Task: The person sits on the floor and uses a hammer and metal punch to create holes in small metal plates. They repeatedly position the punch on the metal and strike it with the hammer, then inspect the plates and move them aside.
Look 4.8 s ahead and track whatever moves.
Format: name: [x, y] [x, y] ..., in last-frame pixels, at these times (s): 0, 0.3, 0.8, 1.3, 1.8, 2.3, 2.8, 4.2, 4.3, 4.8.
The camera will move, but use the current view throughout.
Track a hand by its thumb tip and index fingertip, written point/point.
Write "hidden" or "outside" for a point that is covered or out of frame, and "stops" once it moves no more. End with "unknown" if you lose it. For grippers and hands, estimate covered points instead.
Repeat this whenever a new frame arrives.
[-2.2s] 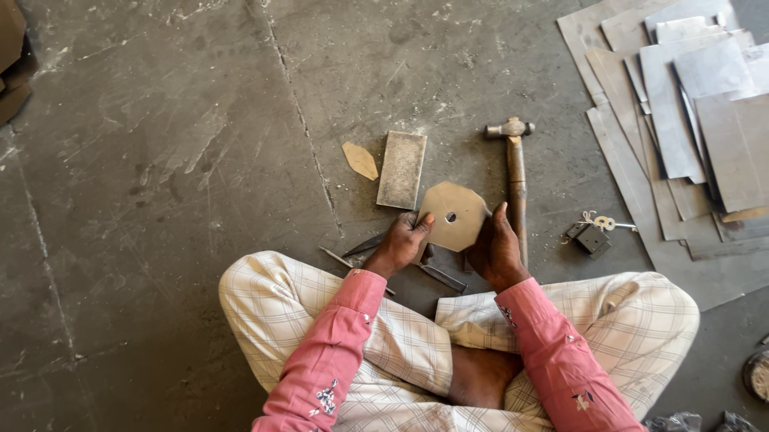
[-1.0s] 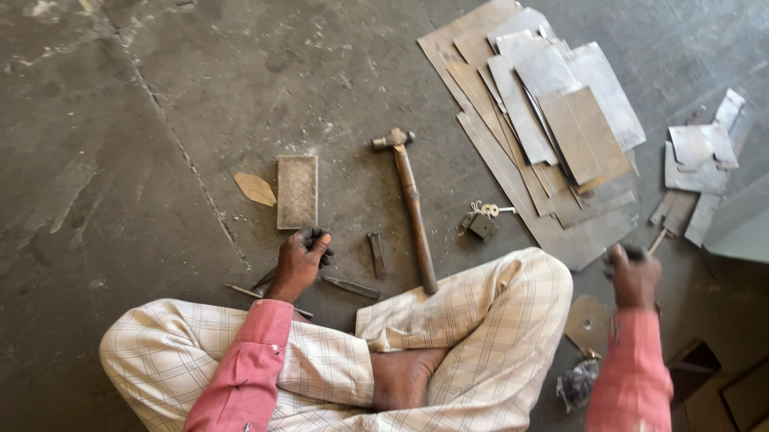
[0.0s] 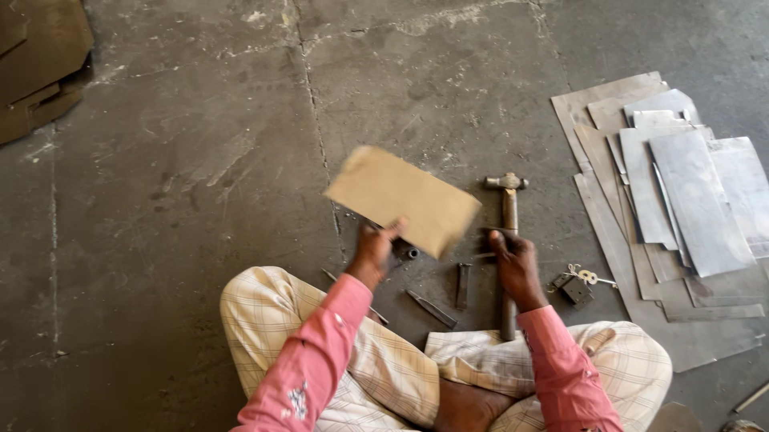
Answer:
rectangular brass plate: [402, 200] [368, 192] [370, 188] [372, 182] [372, 177] [386, 214] [364, 203] [378, 171] [373, 177] [369, 178]
ball-peen hammer: [509, 228] [504, 238] [452, 204] [441, 211] [445, 231] [490, 270] [489, 215] [473, 204] [473, 200] [449, 189]
left hand: [405, 222]/[402, 210] [379, 206]/[368, 195] [382, 202]/[368, 194] [383, 202]/[370, 199] [382, 198]/[369, 196] [414, 227]/[404, 225] [375, 221]/[372, 221] [393, 187]/[381, 194] [390, 189]/[384, 195] [386, 189]/[382, 193]
right hand: [496, 239]/[496, 236] [501, 260]/[512, 241] [478, 256]/[485, 221] [470, 260]/[471, 225] [476, 272]/[471, 238] [492, 304]/[498, 279] [495, 273]/[508, 236] [481, 249]/[493, 217] [481, 249]/[493, 216] [466, 233]/[468, 202]

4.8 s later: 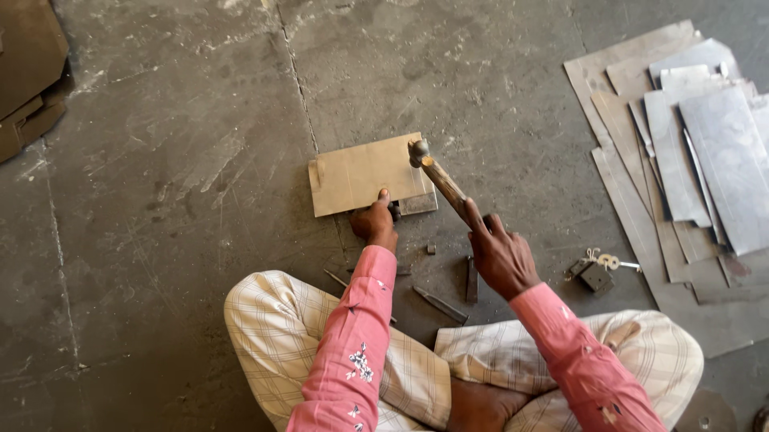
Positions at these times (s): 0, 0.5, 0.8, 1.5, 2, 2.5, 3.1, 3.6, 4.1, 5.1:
rectangular brass plate: [368, 174] [359, 169] [360, 221] [365, 204] [367, 197] [370, 191] [365, 183] [369, 184] [375, 186] [376, 196]
ball-peen hammer: [449, 192] [473, 213] [504, 202] [446, 210] [451, 213] [449, 210] [453, 215] [468, 169] [479, 214] [465, 230]
left hand: [385, 188]/[381, 192] [368, 184]/[353, 177] [368, 190]/[343, 187] [389, 189]/[360, 179] [390, 183]/[357, 175] [390, 173]/[354, 161] [389, 171]/[355, 159] [393, 171]/[364, 159] [399, 171]/[375, 153] [400, 174]/[366, 153]
right hand: [473, 235]/[473, 201] [493, 258]/[500, 223] [507, 250]/[526, 213] [477, 252]/[471, 216] [482, 259]/[478, 224] [479, 257]/[478, 220] [486, 260]/[483, 226] [484, 220]/[492, 181] [495, 260]/[504, 228] [491, 270]/[490, 233]

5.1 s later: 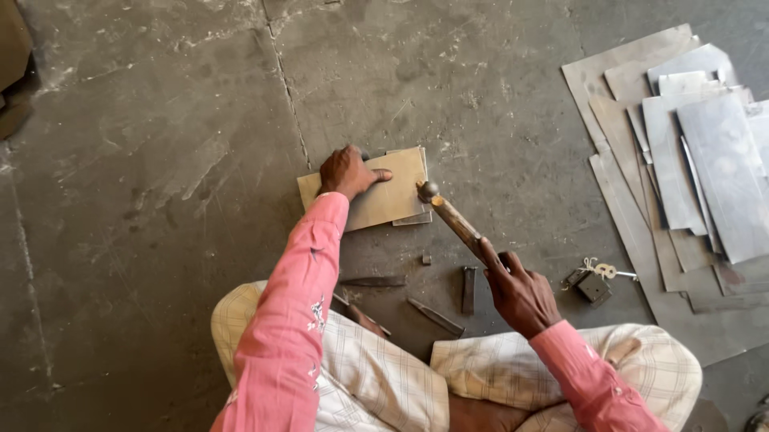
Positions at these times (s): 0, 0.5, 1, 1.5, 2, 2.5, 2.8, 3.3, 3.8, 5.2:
rectangular brass plate: [367, 192] [339, 172] [284, 178] [257, 165] [283, 148] [369, 165] [365, 165] [370, 167] [379, 151] [382, 158]
ball-peen hammer: [460, 227] [520, 268] stops
rectangular steel block: [415, 218] [415, 218] [400, 182] [471, 158] stops
small metal nut: [425, 259] [425, 259] [425, 259] [425, 259] [425, 259] [425, 259] [425, 259] [425, 259] [379, 224] [365, 214]
left hand: [391, 169]/[355, 147] [317, 167]/[310, 170] [261, 192]/[261, 190] [245, 188]/[246, 183] [265, 170]/[270, 172] [340, 172]/[319, 155] [357, 197]/[354, 198] [354, 204]/[347, 213] [371, 193]/[371, 193] [362, 202]/[356, 196]
right hand: [485, 267]/[484, 230] [521, 293]/[534, 265] [390, 222]/[394, 190] [410, 193]/[411, 167] [371, 199]/[370, 170] [490, 241]/[494, 225] [458, 268]/[451, 248] [417, 207]/[414, 209] [396, 220]/[401, 215] [419, 202]/[419, 203]

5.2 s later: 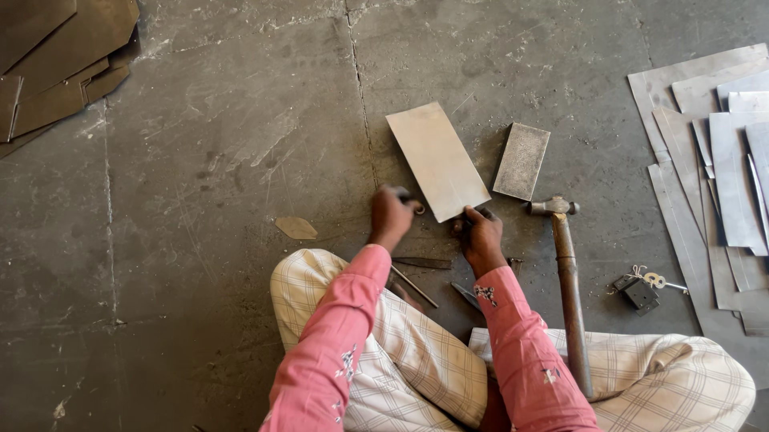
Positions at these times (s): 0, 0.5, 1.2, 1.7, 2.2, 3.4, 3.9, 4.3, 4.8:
rectangular brass plate: [437, 161] [434, 166] [432, 165] [434, 166] [434, 166] [434, 166] [429, 177] [419, 174] [438, 149]
ball-peen hammer: [568, 278] [568, 278] [568, 278] [574, 273] [517, 255] [512, 305] [479, 271] stops
thin metal punch rod: [413, 287] [424, 292] [420, 229] [418, 182] [429, 189] [423, 192] [366, 180] [335, 176] [402, 211]
left hand: [412, 200]/[408, 194] [413, 257]/[414, 260] [407, 247]/[408, 245] [426, 191]/[425, 187] [433, 201]/[429, 200] [425, 197]/[422, 199] [369, 177]/[377, 176] [333, 169]/[345, 169] [396, 201]/[395, 213]
right hand: [466, 208]/[466, 208] [456, 212]/[454, 215] [458, 210]/[453, 215] [559, 291]/[572, 279] [531, 314]/[550, 302] [522, 326]/[530, 330] [463, 190]/[468, 187] [456, 197]/[456, 199] [457, 182]/[458, 183]

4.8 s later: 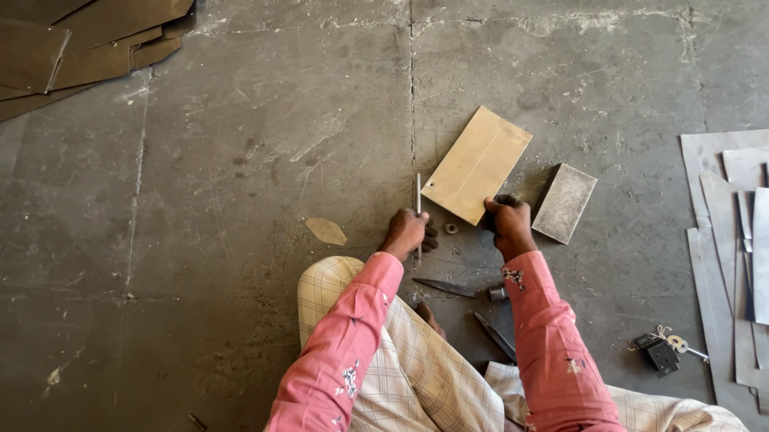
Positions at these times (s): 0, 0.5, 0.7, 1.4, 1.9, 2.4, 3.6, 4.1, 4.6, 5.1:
rectangular brass plate: [477, 164] [474, 165] [474, 167] [473, 173] [473, 173] [473, 173] [490, 180] [481, 176] stops
ball-peen hammer: [499, 294] [499, 294] [499, 294] [542, 327] [532, 270] [541, 278] [502, 294] [502, 294] [502, 294] [538, 350]
thin metal punch rod: [418, 217] [419, 178] [440, 188] [457, 195] [469, 222] [460, 228] [364, 155] [459, 178] [468, 185] [470, 192]
left hand: [419, 208]/[416, 220] [435, 187]/[437, 185] [454, 198]/[456, 192] [467, 207]/[467, 203] [466, 227]/[474, 221] [459, 225]/[462, 223] [383, 151]/[385, 150] [470, 192]/[470, 183] [476, 203]/[473, 196] [476, 208]/[473, 201]
right hand: [486, 199]/[486, 200] [475, 204]/[479, 206] [476, 206]/[479, 208] [542, 364]/[545, 353] [569, 317]/[567, 298] [555, 334]/[572, 326] [518, 218]/[513, 218] [510, 215]/[520, 209] [514, 220]/[527, 209] [533, 325]/[545, 321]

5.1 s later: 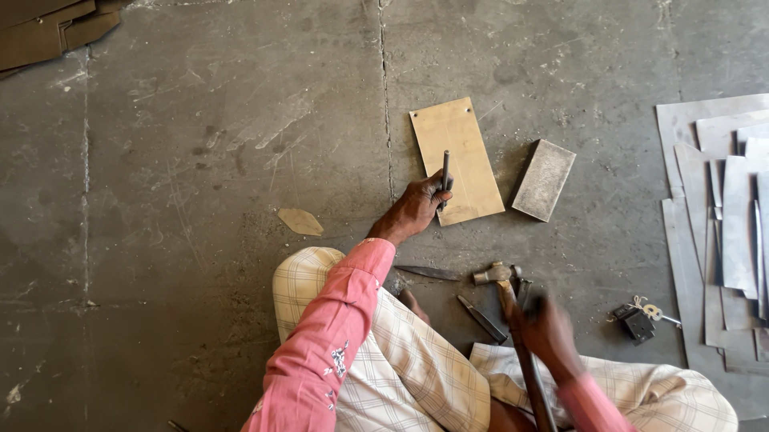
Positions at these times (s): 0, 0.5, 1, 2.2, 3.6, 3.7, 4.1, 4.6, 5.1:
ball-peen hammer: [518, 330] [689, 330] [689, 315] [467, 281] [601, 247] [704, 340] [683, 193] [543, 284] [512, 335]
thin metal punch rod: [445, 179] [451, 198] [443, 194] [373, 126] [448, 193] [446, 198] [440, 199] [423, 180] [449, 275]
left hand: [451, 194]/[448, 187] [445, 202]/[457, 197] [444, 207]/[448, 207] [392, 141]/[388, 149] [447, 197]/[454, 190] [446, 200]/[454, 193] [440, 199]/[447, 198] [437, 202]/[437, 208] [431, 180]/[398, 146]
right hand: [511, 307]/[523, 302] [684, 339]/[666, 335] [638, 332]/[627, 322] [454, 187]/[456, 195] [611, 311]/[584, 315] [658, 322]/[629, 309] [606, 328]/[622, 318] [536, 331]/[542, 332] [527, 248]/[553, 236]

